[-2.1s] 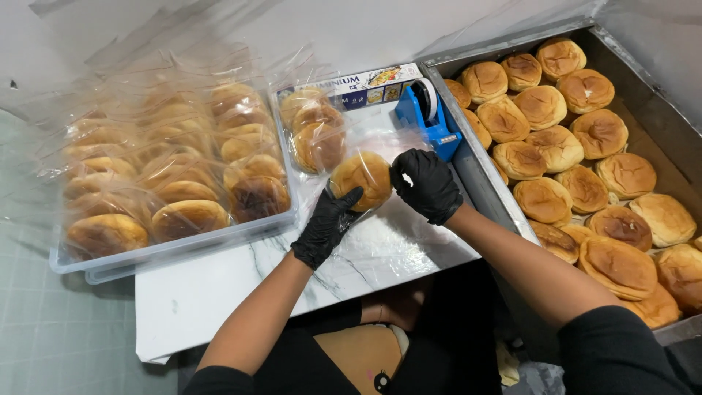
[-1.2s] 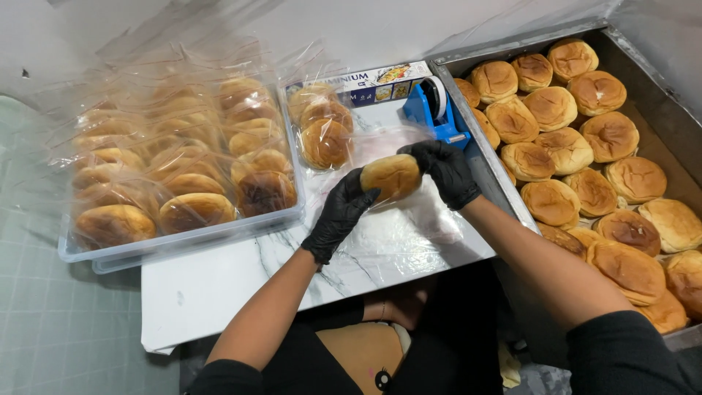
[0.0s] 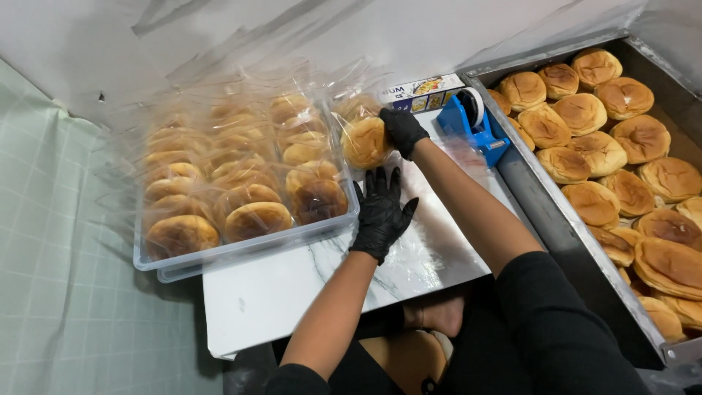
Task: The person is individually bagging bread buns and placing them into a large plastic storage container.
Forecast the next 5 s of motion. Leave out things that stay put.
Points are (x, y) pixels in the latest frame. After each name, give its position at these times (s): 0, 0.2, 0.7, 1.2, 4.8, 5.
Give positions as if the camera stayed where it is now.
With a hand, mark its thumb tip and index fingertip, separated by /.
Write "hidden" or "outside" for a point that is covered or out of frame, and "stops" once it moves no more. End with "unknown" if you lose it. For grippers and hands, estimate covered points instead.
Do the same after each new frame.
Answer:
bun in a clear plastic bag: (365, 142) (364, 140) (361, 150) (370, 161) stops
left hand: (418, 199)/(398, 169) (419, 198)/(397, 166) (401, 183)/(372, 159) (392, 180)/(374, 163) (427, 229)/(427, 201) (425, 231)/(425, 204)
right hand: (374, 111)/(376, 118) (380, 106)/(376, 114) (367, 129)/(390, 105) (375, 171)/(370, 159) (586, 247)/(598, 235) (585, 248)/(594, 237)

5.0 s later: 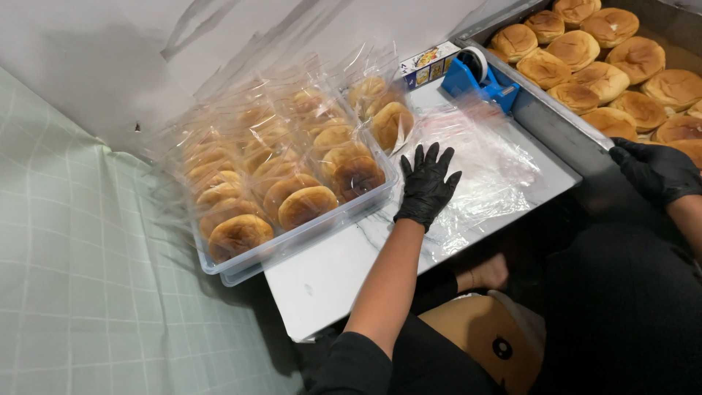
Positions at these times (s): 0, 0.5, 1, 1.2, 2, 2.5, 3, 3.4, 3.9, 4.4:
left hand: (459, 173)/(452, 150) (473, 179)/(461, 147) (475, 183)/(463, 150) (473, 182)/(461, 150) (471, 176)/(461, 148) (472, 175)/(468, 147) (464, 169)/(466, 148) (452, 176)/(460, 159) (437, 167)/(442, 158) (475, 181)/(477, 168)
right hand: (613, 149)/(617, 140) (605, 149)/(611, 140) (608, 148)/(613, 139) (609, 148)/(612, 139) (605, 146)/(606, 137) (604, 145)/(608, 137) (605, 142)/(609, 135) (602, 144)/(607, 138) (544, 125)/(545, 117) (483, 155)/(481, 135)

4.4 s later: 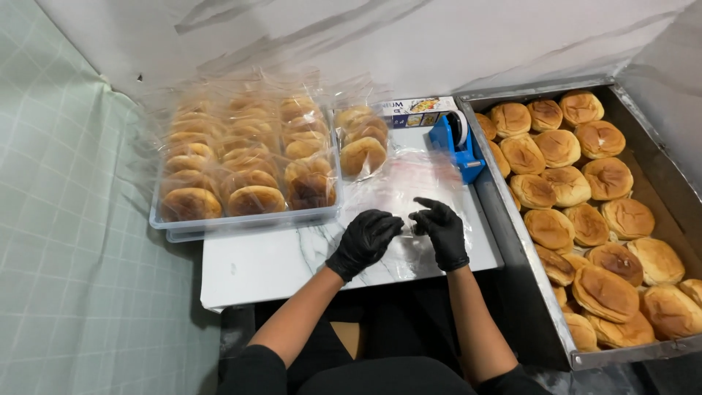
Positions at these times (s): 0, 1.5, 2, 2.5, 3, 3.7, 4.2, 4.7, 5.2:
empty clear plastic bag: (408, 217) (374, 247) (374, 247) (373, 250) (373, 250) (368, 256) (369, 256) (371, 257) (375, 266)
left hand: (397, 235)/(401, 224) (357, 228)/(356, 225) (357, 230)/(357, 225) (356, 230)/(353, 231) (358, 227)/(356, 227) (352, 224)/(349, 230) (353, 230)/(350, 210) (359, 237)/(357, 209) (360, 235)/(360, 229)
right hand: (415, 214)/(423, 196) (387, 224)/(388, 216) (387, 222)/(390, 216) (391, 217)/(388, 222) (397, 220)/(400, 220) (382, 223)/(383, 224) (381, 220)/(384, 221) (384, 220)/(384, 223) (385, 221)/(379, 227)

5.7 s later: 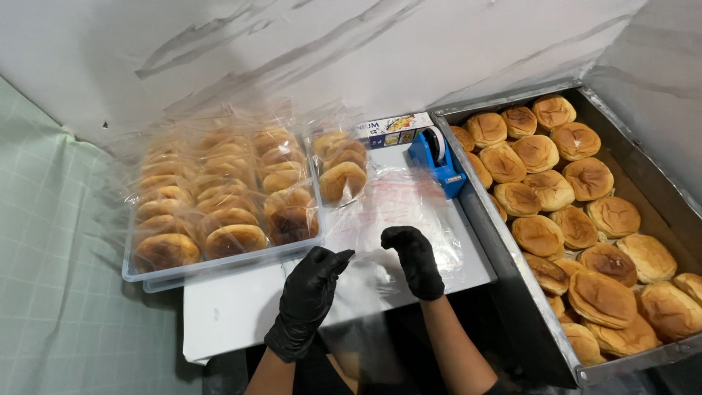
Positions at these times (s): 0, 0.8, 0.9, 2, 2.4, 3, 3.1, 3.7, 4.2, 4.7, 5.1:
empty clear plastic bag: (367, 291) (376, 277) (370, 272) (403, 252) (408, 247) (404, 247) stops
golden bread bun: (545, 273) (545, 273) (545, 273) (545, 273) (545, 273) (545, 273) (545, 273) (546, 267) (618, 193) (585, 214) (585, 218)
left hand: (338, 265)/(351, 252) (357, 269)/(362, 247) (356, 261)/(361, 246) (379, 225)/(385, 228) (372, 218)/(383, 224) stops
right hand: (408, 246)/(388, 236) (397, 228)/(402, 229) (396, 222)/(400, 227) (426, 224)/(423, 228) (474, 197)/(469, 181) (589, 259)/(591, 253) (575, 263)/(579, 253) (542, 266)/(546, 252) (610, 202)/(629, 189) (591, 212)/(613, 213) (570, 223)/(599, 206)

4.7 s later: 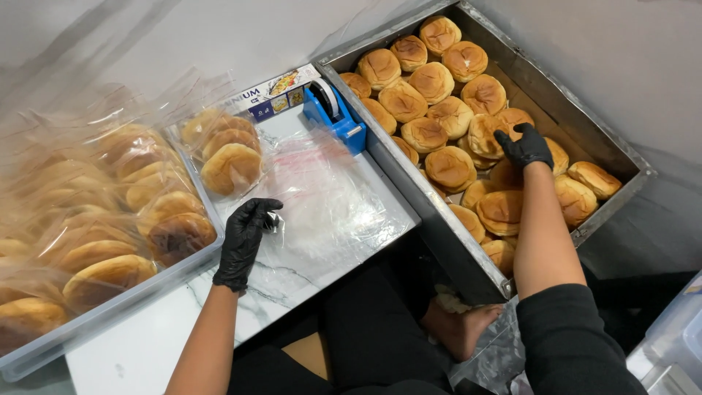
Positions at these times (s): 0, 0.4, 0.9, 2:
right hand: (493, 132)/(512, 127) (477, 148)/(498, 124) (471, 149)/(476, 118) (485, 138)/(491, 121)

